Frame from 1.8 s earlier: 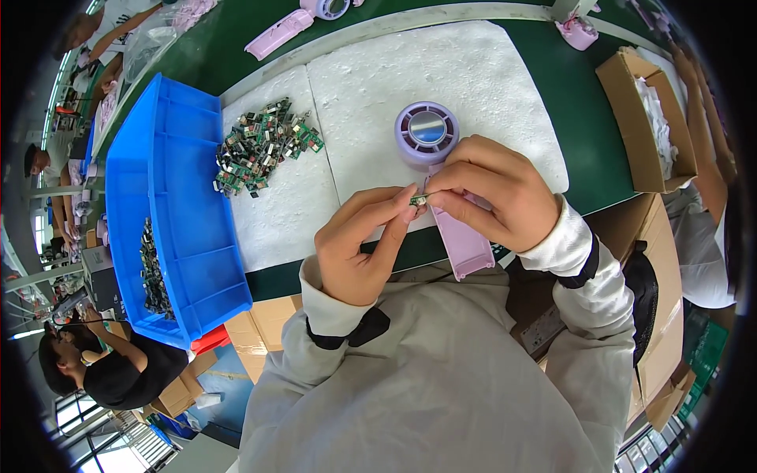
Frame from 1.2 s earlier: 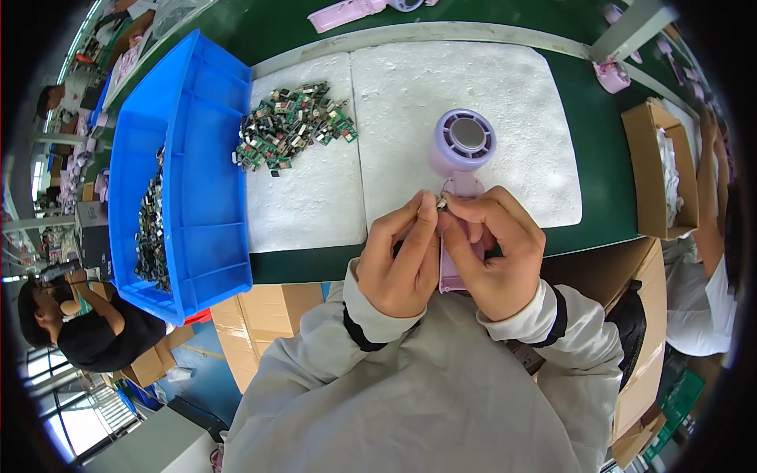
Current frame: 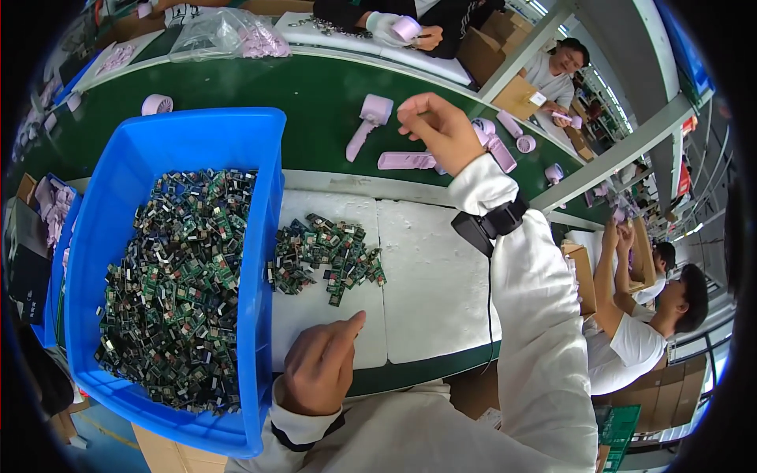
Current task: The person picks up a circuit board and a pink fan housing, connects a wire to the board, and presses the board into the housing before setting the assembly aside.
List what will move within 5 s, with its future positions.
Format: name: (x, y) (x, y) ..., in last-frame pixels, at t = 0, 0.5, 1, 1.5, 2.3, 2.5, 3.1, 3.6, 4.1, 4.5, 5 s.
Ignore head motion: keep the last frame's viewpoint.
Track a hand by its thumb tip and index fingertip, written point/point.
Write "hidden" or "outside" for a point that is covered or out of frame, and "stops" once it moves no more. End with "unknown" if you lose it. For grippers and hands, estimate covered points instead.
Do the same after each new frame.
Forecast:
pink fan housing: (483, 132) (481, 154) (499, 230) (449, 323) (455, 321) (453, 320) (459, 330) (458, 337) stops
small green circuit board: (357, 327) (361, 332) (364, 336) (417, 365) (398, 326) (403, 323) (413, 322) (417, 329) (417, 341) (417, 344) (406, 329)
left hand: (344, 340)/(359, 316) (351, 346)/(369, 320) (359, 340)/(365, 319) (409, 368)/(422, 347) (402, 339)/(412, 313) (403, 335)/(412, 310) (408, 336)/(415, 312) (408, 341)/(419, 321) (407, 351)/(418, 331) (406, 356)/(421, 336) (403, 344)/(409, 318)
right hand: (413, 117)/(405, 111) (480, 152)/(480, 169) (504, 252)/(494, 252) (443, 335)/(441, 318) (432, 324)/(432, 313) (431, 324)/(430, 314) (434, 329)/(436, 320) (435, 332)/(439, 324) (434, 343)/(433, 333) (431, 346)/(430, 338) (437, 352)/(435, 343)

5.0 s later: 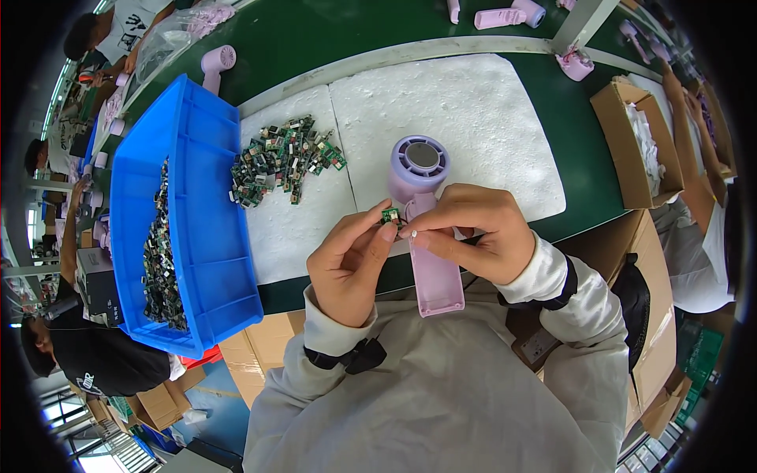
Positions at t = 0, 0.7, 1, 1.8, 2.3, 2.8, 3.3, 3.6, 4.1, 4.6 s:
pink fan housing: (428, 225) (429, 211) (430, 211) (435, 212) (433, 220) (447, 218) outside outside stops
pink fan housing: (215, 67) (215, 67) (215, 67) (215, 67) (215, 67) (215, 67) (215, 67) (215, 67) (213, 61) (456, 177)
small green circuit board: (392, 218) (398, 214) (402, 215) (409, 219) (408, 227) (429, 230) outside (401, 4) stops
left hand: (389, 237)/(386, 202) (398, 235)/(395, 204) (400, 233)/(396, 204) (403, 237)/(404, 208) (401, 247)/(403, 220) (392, 246)/(391, 215) (336, 219)/(316, 191) (331, 211)/(306, 183) (335, 216)/(329, 194) (321, 222)/(316, 195)
right hand: (427, 243)/(415, 231) (432, 229)/(426, 220) (429, 227)/(426, 212) (439, 223)/(435, 214) (438, 234)/(434, 227) (446, 226)/(438, 214) outside (367, 6)/(375, 4) (339, 25)/(352, 33) (488, 205)/(495, 194)

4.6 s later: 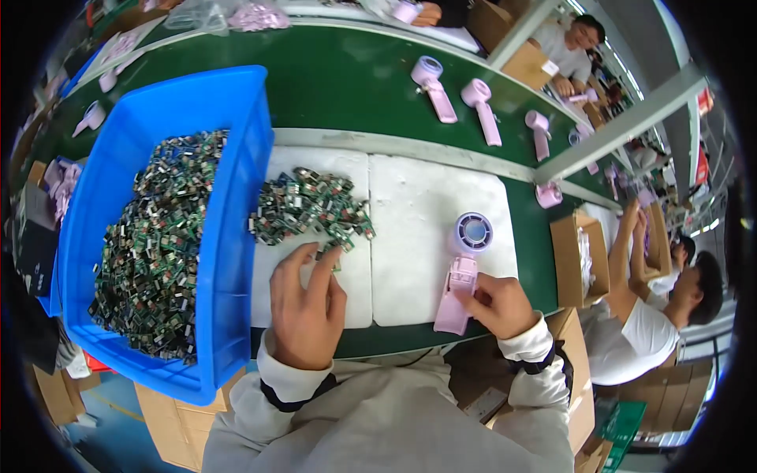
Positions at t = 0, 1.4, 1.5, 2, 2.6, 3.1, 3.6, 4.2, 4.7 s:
pink fan housing: (464, 272) (454, 306) (447, 303) (443, 300) (451, 304) (456, 301) (449, 304) (438, 290) (442, 290)
small green circuit board: (330, 257) (395, 325) (401, 316) (408, 302) (405, 293) (414, 302) (416, 309) (407, 294) (406, 294)
left hand: (330, 280)/(340, 255) (383, 328)/(395, 302) (394, 326)/(404, 298) (399, 316)/(401, 289) (403, 307)/(402, 284) (405, 312)/(415, 288) (399, 316)/(417, 297) (401, 302)/(410, 280) (398, 301)/(403, 282)
right hand: (465, 295)/(470, 287) (428, 311)/(427, 299) (421, 308)/(421, 296) (424, 317)/(424, 302) (428, 317)/(430, 310) (433, 310)/(434, 302) (432, 315)/(432, 305) (427, 314)/(426, 295) (432, 324)/(422, 313)

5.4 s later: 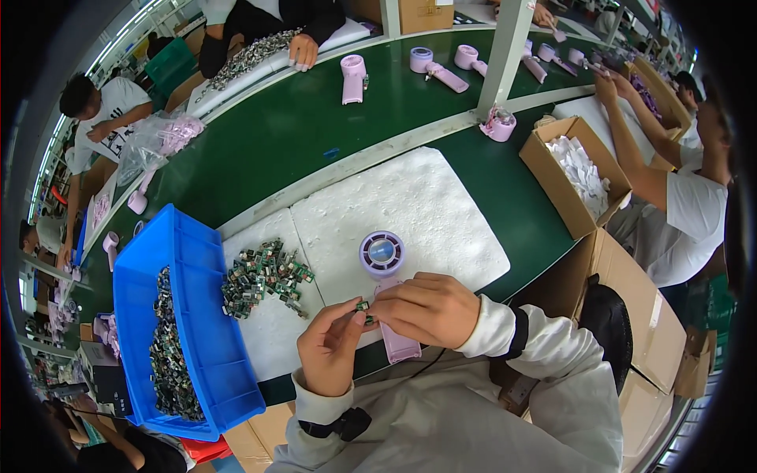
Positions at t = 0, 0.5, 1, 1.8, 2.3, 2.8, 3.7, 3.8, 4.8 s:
pink fan housing: (390, 296) (392, 294) (395, 295) (395, 294) (390, 295) (415, 285) (433, 259) (429, 255) (288, 163)
small green circuit board: (364, 310) (369, 307) (374, 308) (378, 312) (370, 311) (401, 291) hidden hidden (265, 157)
left hand: (360, 319)/(360, 300) (363, 318)/(361, 298) (367, 320)/(364, 299) (371, 325)/(370, 307) (368, 328)/(362, 307) (388, 323)/(381, 303) (334, 304)/(310, 282) (336, 304)/(312, 283) (346, 307)/(326, 287)
right hand: (389, 320)/(376, 310) (393, 309)/(382, 304) (395, 307)/(381, 285) (397, 311)/(404, 299) (390, 315)/(410, 311) (404, 304)/(428, 305) (425, 269)/(432, 258) (425, 263)/(431, 251) (276, 114)/(281, 112)

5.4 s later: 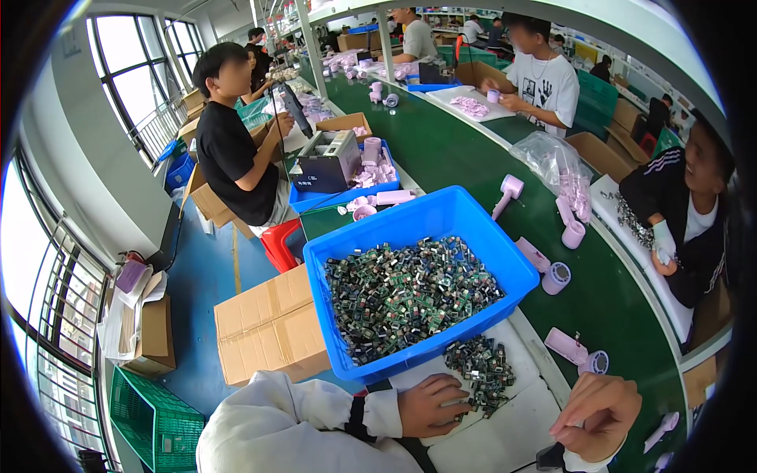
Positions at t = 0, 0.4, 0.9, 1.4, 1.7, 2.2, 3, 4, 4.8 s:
left hand: (454, 423)/(470, 407) (454, 420)/(469, 404) (453, 418)/(469, 403) (455, 418)/(469, 403) (453, 419)/(468, 403) (447, 421)/(466, 406) (443, 423)/(460, 407) (442, 422)/(453, 405) (441, 409)/(459, 397)
right hand: (546, 440)/(570, 421) outside outside/(520, 465) outside/(507, 451) outside/(502, 447) outside/(477, 378) (468, 460)/(464, 393) (470, 455)/(468, 392) (584, 344)/(594, 310)

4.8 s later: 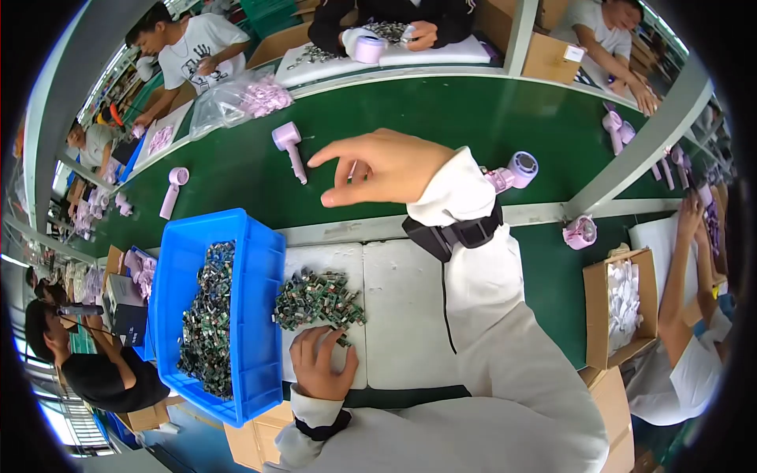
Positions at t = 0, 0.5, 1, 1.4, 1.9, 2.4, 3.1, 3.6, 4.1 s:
pink fan housing: (354, 173) (408, 159) (405, 178) (413, 176) (375, 254) (462, 312) (444, 319) (449, 319) (436, 353)
small green circuit board: (344, 341) (353, 341) (355, 339) (358, 336) (368, 332) (376, 340) (362, 355) (382, 365) (395, 372)
left hand: (351, 351)/(343, 332) (355, 347)/(346, 331) (362, 345)/(352, 331) (364, 343)/(353, 329) (374, 335)/(362, 320) (382, 350)/(373, 334) (353, 350)/(358, 347) (371, 356)/(382, 355) (404, 377)/(395, 365)
right hand: (331, 201)/(317, 165) (415, 155)/(432, 132) (415, 177)/(418, 151) (425, 175)/(422, 146) (389, 247)/(357, 199) (471, 305)/(452, 280) (429, 343)/(428, 321) (439, 344)/(433, 333) (424, 360)/(422, 349)

